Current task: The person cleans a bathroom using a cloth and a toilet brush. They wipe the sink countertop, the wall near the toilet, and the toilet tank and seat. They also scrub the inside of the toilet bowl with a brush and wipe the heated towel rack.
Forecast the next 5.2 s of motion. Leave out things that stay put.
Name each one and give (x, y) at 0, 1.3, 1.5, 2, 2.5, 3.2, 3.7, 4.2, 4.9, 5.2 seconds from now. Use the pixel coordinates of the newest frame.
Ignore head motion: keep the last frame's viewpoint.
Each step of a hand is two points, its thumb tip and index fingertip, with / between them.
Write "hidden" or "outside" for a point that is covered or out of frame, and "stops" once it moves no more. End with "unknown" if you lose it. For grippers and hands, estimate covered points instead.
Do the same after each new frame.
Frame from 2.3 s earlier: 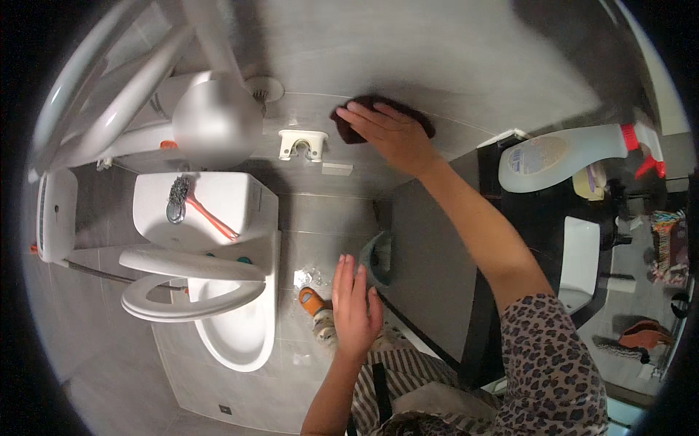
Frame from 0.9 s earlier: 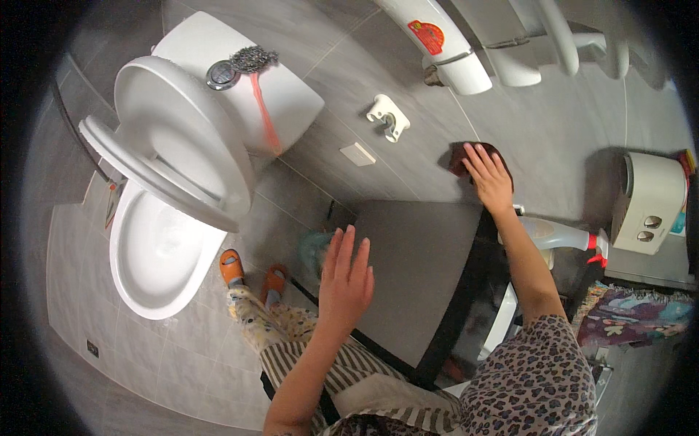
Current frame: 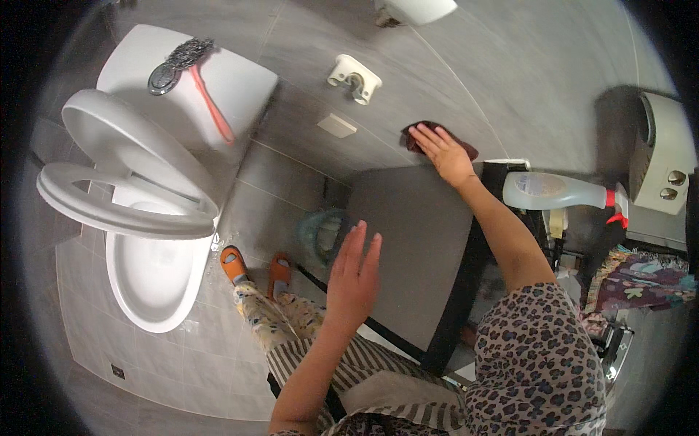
dark brown cloth: (435, 138) (383, 136) (399, 160) (300, 116) (311, 128) (424, 162) (426, 207) (430, 320) (363, 365) (385, 364)
left hand: (369, 262)/(376, 237) (358, 260)/(357, 234) (347, 253)/(348, 231) (329, 258)/(326, 234) (328, 256)/(324, 232) (336, 265)/(336, 243) (356, 334)/(358, 310) (371, 351)/(365, 326) (352, 362)/(351, 335) (395, 371)/(387, 348)
right hand: (434, 154)/(417, 135) (380, 151)/(365, 136) (400, 177)/(391, 166) (304, 132)/(297, 124) (314, 144)/(301, 135) (418, 178)/(416, 171) (424, 194)/(411, 195) (466, 286)/(447, 292) (390, 363)/(361, 341) (383, 377)/(376, 348)

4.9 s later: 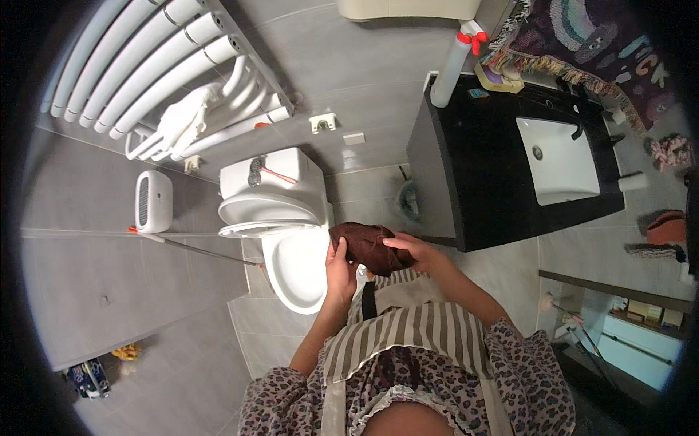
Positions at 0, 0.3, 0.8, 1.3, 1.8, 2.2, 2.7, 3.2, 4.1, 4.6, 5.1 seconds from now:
dark brown cloth: (369, 246) (400, 250) (410, 242) (376, 235) (348, 219) (349, 214) (353, 191) (367, 191) (364, 168) (350, 186) (338, 217)
left hand: (344, 238)/(349, 229) (380, 243)/(382, 234) (393, 260)/(384, 240) (369, 272)/(358, 256) (345, 224)/(337, 217) (301, 199)/(319, 187) (318, 194)/(329, 189) (358, 153)/(363, 172) (361, 157)/(355, 160) (348, 178)/(355, 179) (329, 205)/(338, 212)
right hand: (388, 243)/(376, 238) (414, 264)/(412, 248) (439, 230)/(425, 219) (376, 222)/(361, 221) (350, 215)/(351, 221) (362, 225)/(343, 229) (360, 199)/(338, 201) (356, 192)/(363, 200) (363, 185)/(368, 182) (362, 183)/(364, 177) (302, 178)/(304, 167)

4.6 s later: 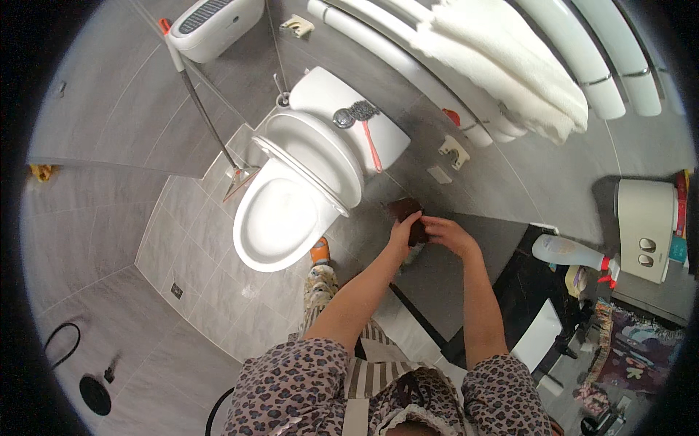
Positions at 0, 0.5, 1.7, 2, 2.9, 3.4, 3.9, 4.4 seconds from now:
dark brown cloth: (410, 218) (379, 237) (378, 268) (344, 323) (318, 389) (352, 396) (327, 407) (269, 381)
pink-handled steel wool brush: (367, 133) (371, 134) (440, 259) (429, 286) (400, 371) (436, 406) (435, 407) (404, 400)
left hand: (418, 212)/(414, 212) (390, 226)/(378, 228) (385, 267)/(384, 259) (350, 321)/(354, 312) (319, 385)/(320, 381) (358, 393)/(360, 389) (328, 406)/(330, 401) (257, 377)/(267, 370)
right hand: (427, 233)/(427, 224) (380, 164)/(390, 156) (456, 243)/(453, 242) (457, 277)/(449, 271) (400, 358)/(401, 354) (435, 396)/(435, 393) (441, 396)/(440, 391) (424, 387)/(420, 379)

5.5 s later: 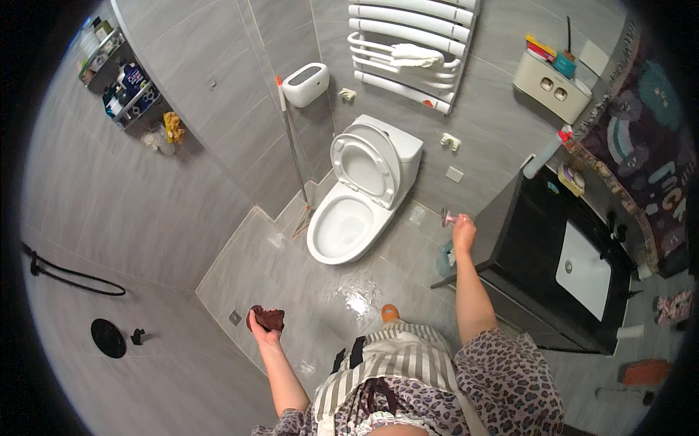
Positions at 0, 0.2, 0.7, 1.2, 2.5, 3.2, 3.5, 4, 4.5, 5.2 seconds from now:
dark brown cloth: (266, 319) (260, 328) (326, 255) (293, 226) (347, 96) (347, 101) (339, 102) (383, 125) (415, 151) (430, 185)
pink-handled steel wool brush: (451, 218) (447, 206) (329, 205) (273, 248) (312, 226) (311, 239) (313, 226) (337, 199) (370, 149) (407, 144)
left hand: (251, 310)/(259, 309) (242, 326)/(251, 319) (311, 240)/(317, 235) (274, 214)/(284, 206) (322, 201)/(324, 199) (321, 215)/(323, 212) (325, 201)/(326, 199) (333, 167)/(343, 168) (365, 124)/(367, 126) (388, 147)/(388, 137)
right hand: (460, 215)/(460, 216) (459, 202)/(459, 202) (370, 200)/(358, 201) (303, 234)/(302, 219) (351, 101)/(344, 96) (344, 96)/(342, 95) (343, 102)/(339, 100) (385, 116)/(382, 112) (412, 138)/(408, 139) (423, 170)/(423, 174)

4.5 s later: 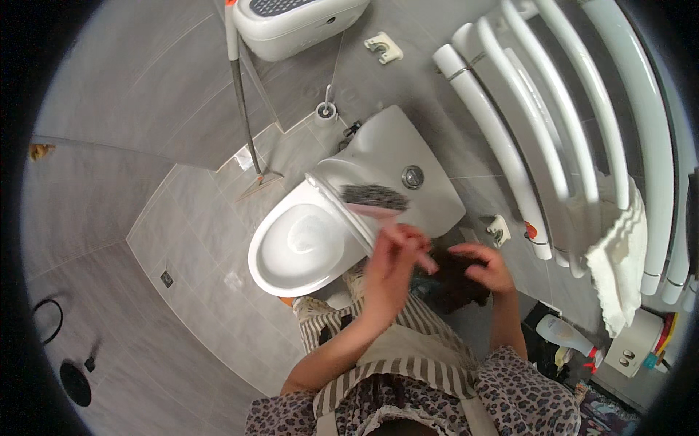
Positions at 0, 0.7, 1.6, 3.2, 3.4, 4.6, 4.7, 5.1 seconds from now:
dark brown cloth: (455, 279) (439, 266) (307, 257) (228, 258) (237, 251) (468, 393) (486, 397) (486, 397)
pink-handled steel wool brush: (386, 218) (445, 206) (445, 206) (445, 206) (445, 206) (445, 206) (445, 206) (422, 189)
left hand: (406, 240)/(408, 232) (420, 272)/(431, 255) (268, 313)/(265, 306) (237, 281)/(235, 277) (242, 270)/(239, 261) (347, 342)/(356, 333) (392, 314)/(393, 311) (415, 208)/(410, 210)
right hand: (465, 266)/(458, 248) (442, 248)/(438, 244) (315, 256)/(310, 245) (231, 238)/(225, 247) (235, 231)/(222, 240) (484, 399)/(482, 394) (479, 396)/(486, 404) (481, 395)/(492, 390)

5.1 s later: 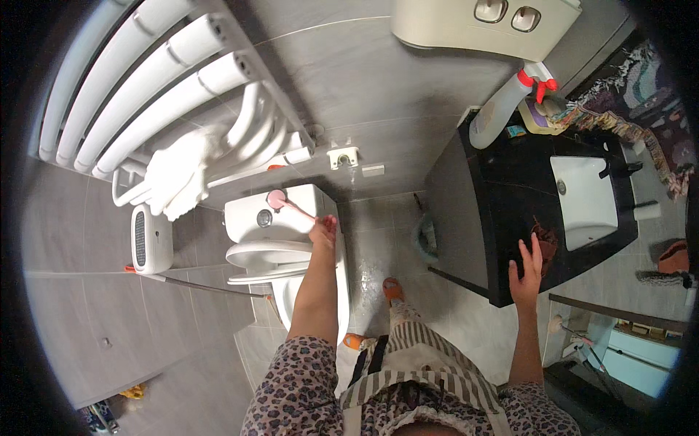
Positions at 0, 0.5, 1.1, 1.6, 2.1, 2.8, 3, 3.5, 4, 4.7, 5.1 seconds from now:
pink-handled steel wool brush: (293, 207) (476, 203) (534, 192) (534, 192) (534, 192) (534, 192) (534, 192) hidden hidden hidden hidden
white towel: (180, 169) (180, 169) (180, 169) (124, 178) (249, 295) (366, 269) (305, 215) (286, 213) (251, 216) (254, 209) (274, 216)
white toilet lid and seat: (273, 262) (273, 262) (273, 262) (273, 262) (273, 262) (276, 255) (281, 268) (297, 298) (300, 307) (316, 310) (320, 306)
left hand: (317, 214)/(322, 216) (450, 247)/(452, 252) (447, 222)/(442, 218) (194, 302)/(183, 260) (214, 320)/(230, 300) (286, 244)/(274, 241) (278, 245)/(267, 248) (288, 311)/(257, 323) (290, 329)/(264, 342) (314, 348)/(301, 362) (315, 354)/(307, 369)
right hand: (514, 260)/(521, 242) (474, 275)/(468, 266) (417, 220)/(403, 189) (128, 99)/(145, 85) (292, 257)/(270, 235) (386, 253)/(378, 244) (325, 234)/(303, 206) (301, 252)/(275, 244) (244, 208)/(245, 192) (249, 225)/(240, 216) (278, 229)/(269, 221)

